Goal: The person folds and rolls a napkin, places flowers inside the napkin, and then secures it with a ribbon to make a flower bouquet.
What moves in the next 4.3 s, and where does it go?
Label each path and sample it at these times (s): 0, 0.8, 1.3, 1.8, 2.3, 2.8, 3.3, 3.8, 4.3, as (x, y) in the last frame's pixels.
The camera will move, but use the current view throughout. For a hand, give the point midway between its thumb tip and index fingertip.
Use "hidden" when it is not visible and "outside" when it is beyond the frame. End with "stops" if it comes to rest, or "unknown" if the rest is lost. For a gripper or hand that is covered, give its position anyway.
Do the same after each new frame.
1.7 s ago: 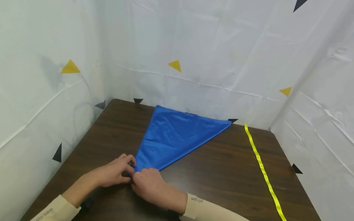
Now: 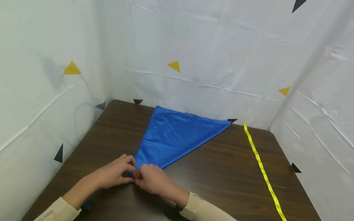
left hand: (138, 178) (139, 176) (139, 176) (140, 174) (141, 173) (140, 173) (141, 173) stops
right hand: (140, 181) (140, 178) (140, 182) (142, 180) (145, 178) (142, 179) (142, 181) (144, 180) (147, 176)

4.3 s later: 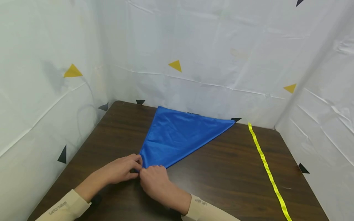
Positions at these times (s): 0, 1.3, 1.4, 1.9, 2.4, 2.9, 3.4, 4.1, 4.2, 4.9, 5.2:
left hand: (145, 173) (145, 171) (145, 171) (146, 169) (148, 168) (148, 168) (149, 168) (151, 165) (151, 165) (153, 163) (154, 163)
right hand: (148, 176) (149, 174) (150, 174) (148, 173) (150, 174) (153, 173) (155, 170) (155, 171) (156, 170) (157, 170) (159, 169)

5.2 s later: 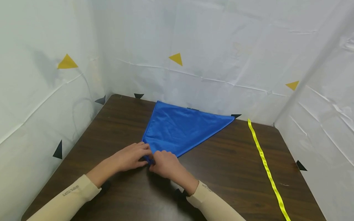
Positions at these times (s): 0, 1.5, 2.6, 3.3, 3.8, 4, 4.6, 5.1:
left hand: (152, 160) (154, 159) (159, 155) (160, 154) (160, 152) (161, 151) (164, 149) (166, 149)
right hand: (157, 166) (160, 163) (165, 160) (164, 159) (166, 159) (166, 157) (169, 155) (171, 155)

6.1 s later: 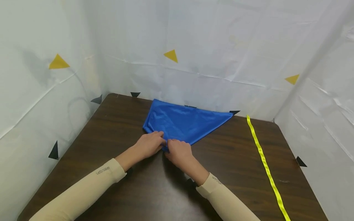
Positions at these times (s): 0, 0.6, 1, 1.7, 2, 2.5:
left hand: (166, 145) (167, 144) (168, 142) (168, 137) (169, 137) (166, 132)
right hand: (170, 149) (175, 150) (173, 147) (178, 145) (176, 143) (179, 145)

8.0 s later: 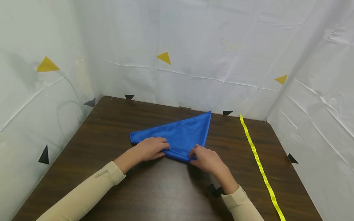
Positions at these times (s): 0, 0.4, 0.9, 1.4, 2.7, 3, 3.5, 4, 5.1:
right hand: (191, 159) (194, 158) (194, 157) (193, 159) (197, 158) stops

